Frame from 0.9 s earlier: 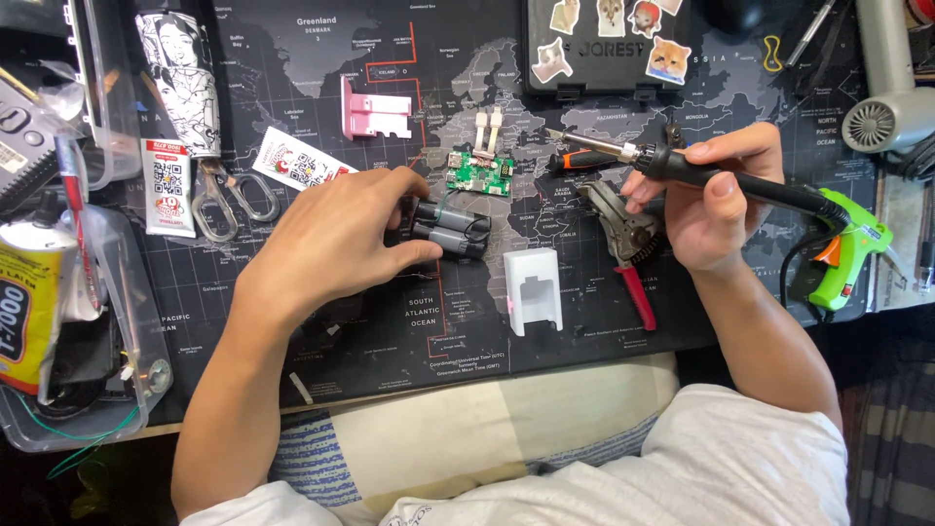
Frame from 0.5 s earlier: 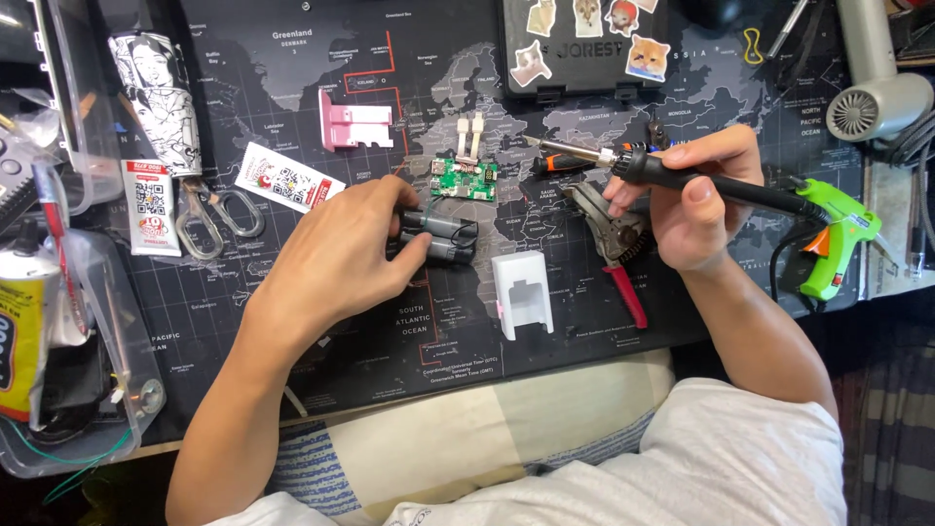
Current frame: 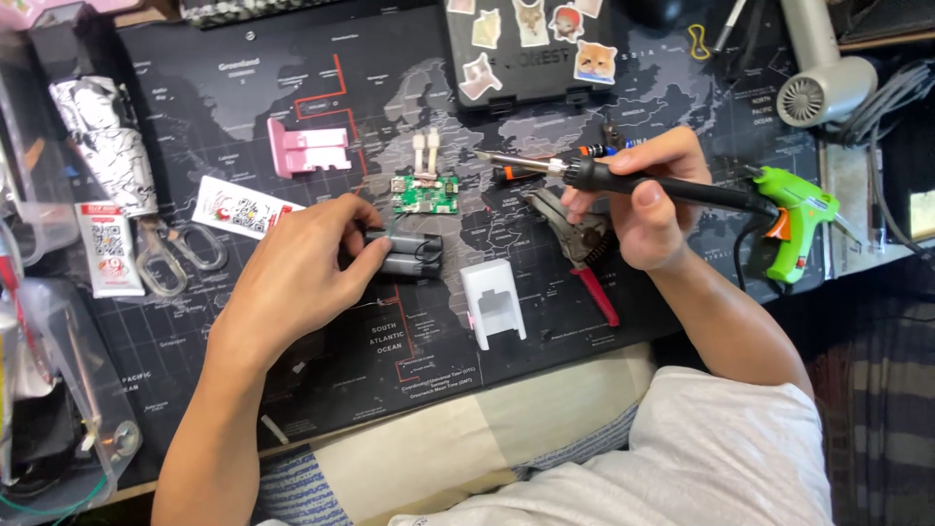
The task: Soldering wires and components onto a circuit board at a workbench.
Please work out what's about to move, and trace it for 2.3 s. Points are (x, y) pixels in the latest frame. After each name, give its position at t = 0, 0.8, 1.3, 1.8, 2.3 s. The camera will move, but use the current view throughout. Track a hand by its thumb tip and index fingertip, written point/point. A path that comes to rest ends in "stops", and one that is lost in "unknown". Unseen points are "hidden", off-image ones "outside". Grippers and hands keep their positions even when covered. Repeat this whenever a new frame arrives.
gray and black battery pack: (400, 254) (413, 246) (420, 250) (429, 246) (431, 242)
left hand: (383, 245)/(376, 236) (422, 262)/(409, 265) (417, 240)/(410, 243) (425, 262)/(458, 237) (449, 255)/(455, 230)

